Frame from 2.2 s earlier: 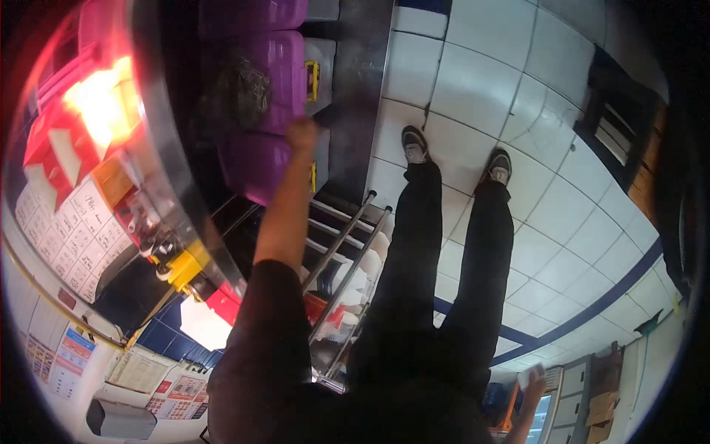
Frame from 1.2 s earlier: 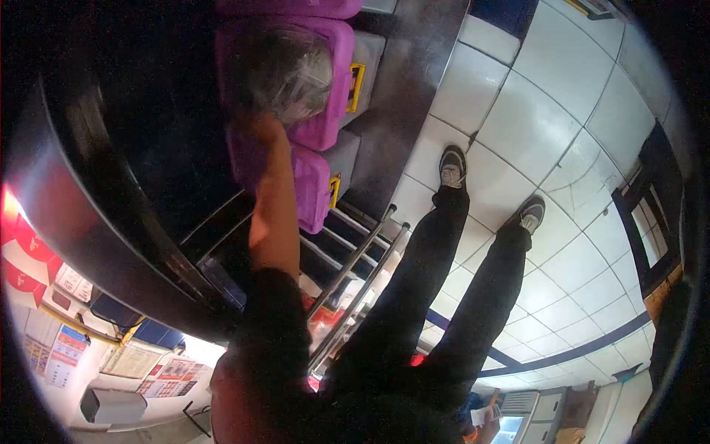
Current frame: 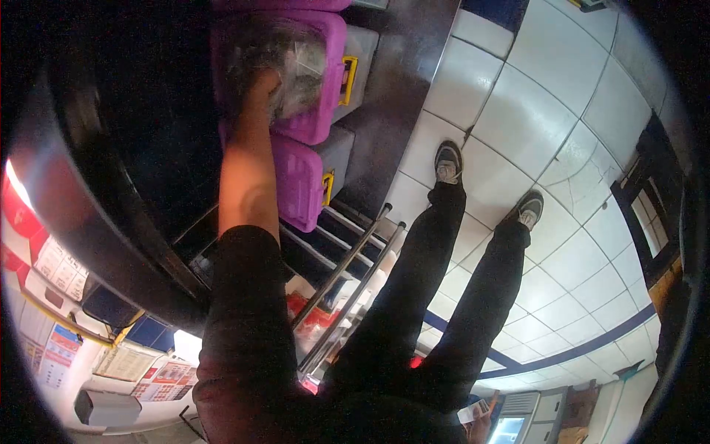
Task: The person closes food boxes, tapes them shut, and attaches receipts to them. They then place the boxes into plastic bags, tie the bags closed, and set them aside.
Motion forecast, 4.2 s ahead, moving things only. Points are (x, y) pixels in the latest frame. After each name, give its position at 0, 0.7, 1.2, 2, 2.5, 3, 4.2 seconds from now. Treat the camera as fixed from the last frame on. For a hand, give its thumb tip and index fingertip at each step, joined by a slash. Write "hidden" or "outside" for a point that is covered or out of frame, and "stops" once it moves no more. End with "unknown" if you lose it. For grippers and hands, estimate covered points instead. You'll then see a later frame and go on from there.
large clear bag of green sachets: (277, 67) (278, 94) hidden hidden hidden hidden hidden
bunch of green sauce sachets: hidden (276, 148) (229, 362) (124, 223) stops
white paper receipt: (473, 412) (512, 410) (467, 426) (223, 419) (152, 349) (161, 379) hidden
left hand: (266, 60)/(268, 63) (241, 167)/(259, 158) (169, 442)/(156, 419) (84, 276)/(91, 267) (185, 387)/(183, 385) (221, 365)/(225, 360) (168, 202)/(181, 218)
right hand: (488, 412)/(490, 403) (513, 409)/(518, 399) (552, 399)/(556, 388) (217, 421)/(220, 394) (147, 359)/(144, 312) (166, 390)/(166, 375) unknown

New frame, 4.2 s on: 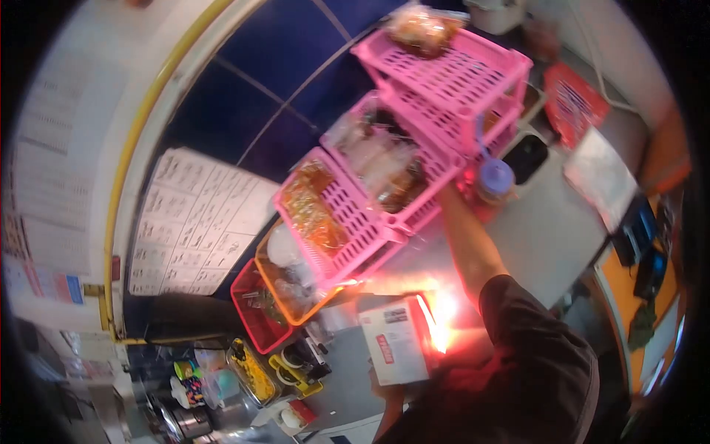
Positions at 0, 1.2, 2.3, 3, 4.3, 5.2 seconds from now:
white paper receipt: hidden (377, 362) outside (335, 408) (331, 404) (333, 402)
thin dark pen: (292, 369) (292, 369) (292, 369) (292, 369) (329, 419) (343, 424)
left hand: (396, 364)/(382, 365) (384, 366)/(380, 369) outside (327, 412)/(321, 407) (322, 424)/(325, 425) (333, 420)/(334, 419)
right hand: (419, 164)/(424, 155) (445, 235)/(441, 224) (294, 424)/(295, 419) (297, 400)/(305, 380) (339, 409)/(330, 405) (344, 416)/(340, 413)

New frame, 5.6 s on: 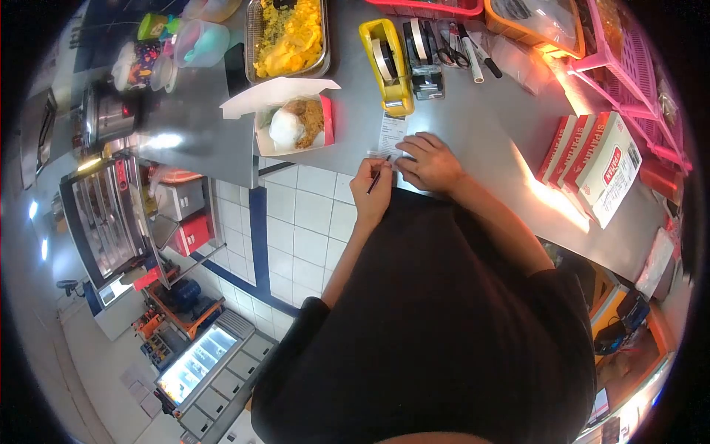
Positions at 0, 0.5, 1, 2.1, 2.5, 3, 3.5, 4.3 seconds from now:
thin dark pen: (377, 176) (373, 173) (371, 166) (381, 156) (455, 47) hidden hidden hidden
left hand: (384, 162)/(382, 162) (384, 159)/(383, 158) (382, 153)/(381, 153) (394, 144)/(389, 142) (469, 44)/(450, 77) (216, 120)/(216, 119) (260, 145)/(252, 128) (257, 133)/(263, 129)
right hand: (405, 170)/(404, 163) (406, 170)/(404, 162) (406, 170)/(403, 162) (407, 169)/(408, 162) (404, 169)/(407, 163) (349, 137)/(352, 122) (307, 146)/(297, 118) (302, 123)/(320, 121)

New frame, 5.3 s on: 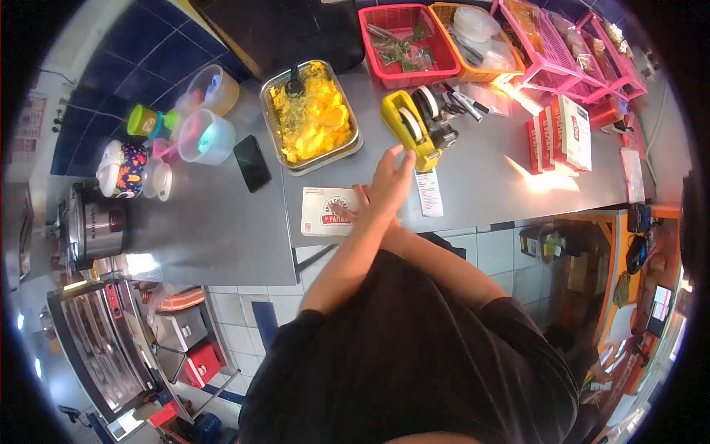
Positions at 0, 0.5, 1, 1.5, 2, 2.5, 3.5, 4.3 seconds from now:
white paper receipt: (429, 192) (429, 192) (429, 192) (429, 192) (429, 192) (428, 193) (502, 187) hidden
white and red food box: (335, 211) (350, 219) (351, 218) (350, 221) (371, 219) (492, 192) (490, 192) hidden
left hand: (415, 156)/(406, 153) (423, 144)/(427, 149) (398, 198)/(397, 206) (359, 241)/(355, 253) (364, 240)/(359, 240) (426, 185)/(413, 182) (470, 215)/(458, 208) (474, 174)/(465, 180)
right hand: (349, 233)/(338, 206) (370, 234)/(354, 215) (367, 242)/(352, 214) (366, 244)/(353, 215) (377, 247)/(373, 208) (485, 201)/(507, 184) (502, 197)/(509, 169) unknown

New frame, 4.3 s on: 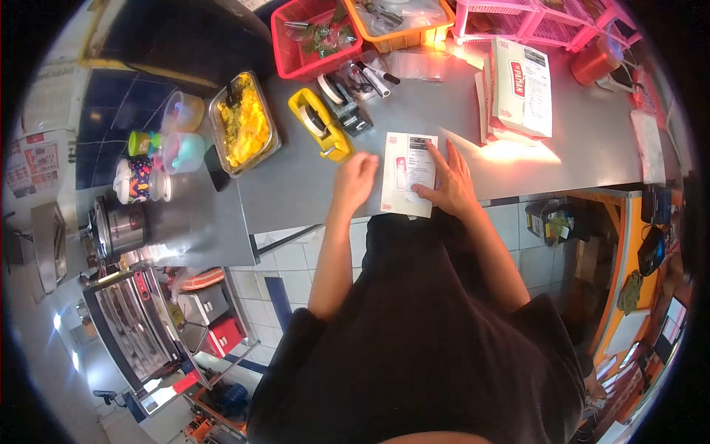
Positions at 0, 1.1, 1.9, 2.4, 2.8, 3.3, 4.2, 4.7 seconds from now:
white paper receipt: hidden (419, 167) (419, 165) (415, 158) (423, 127) (402, 118) (403, 118) hidden
white and red food box: hidden (408, 174) (408, 171) (402, 162) (398, 134) (377, 134) (375, 129) (376, 125)
yellow tape dispenser: (322, 124) (319, 124) (320, 123) (315, 125) (317, 109) (323, 106) stops
metal tray of scrambled eggs: (244, 123) (244, 123) (244, 123) (244, 123) (244, 123) (242, 121) (242, 85) (242, 85)
black mesh food cover: (183, 47) (183, 47) (183, 47) (183, 47) (183, 47) (183, 47) (229, 119) (255, 90)
left hand: (373, 159)/(370, 166) (320, 143)/(324, 145) (423, 191)/(411, 179) (350, 150)/(320, 157) (335, 136)/(309, 127) (222, 167)/(239, 159) (218, 187)/(235, 163) (225, 180)/(207, 185)

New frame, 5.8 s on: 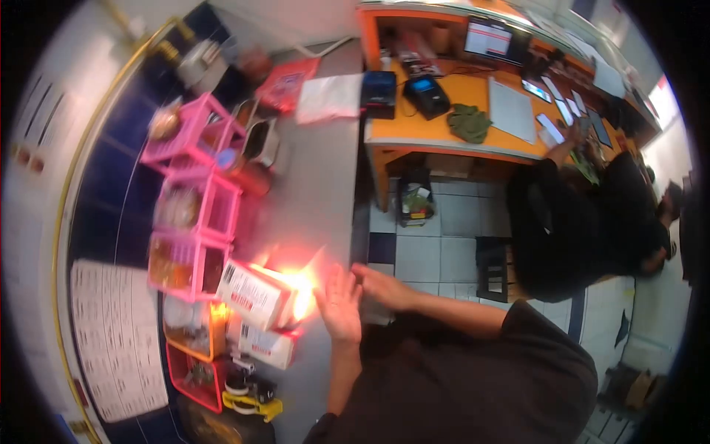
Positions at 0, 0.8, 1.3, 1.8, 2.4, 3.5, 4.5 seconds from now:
translucent white plastic bag: hidden hidden hidden hidden hidden (316, 96) (309, 129)
left hand: (311, 290)/(338, 267) (309, 150)/(310, 152) (313, 133)/(311, 135) (314, 135)/(311, 137) (315, 134)/(312, 136) (327, 136)/(325, 138) (298, 154)/(309, 152)
right hand: (364, 285)/(354, 266) (470, 23)/(470, 28) (471, 47)/(471, 56) (458, 47)/(463, 52) (466, 49)/(469, 55) (323, 96)/(319, 96) (315, 125)/(314, 125)

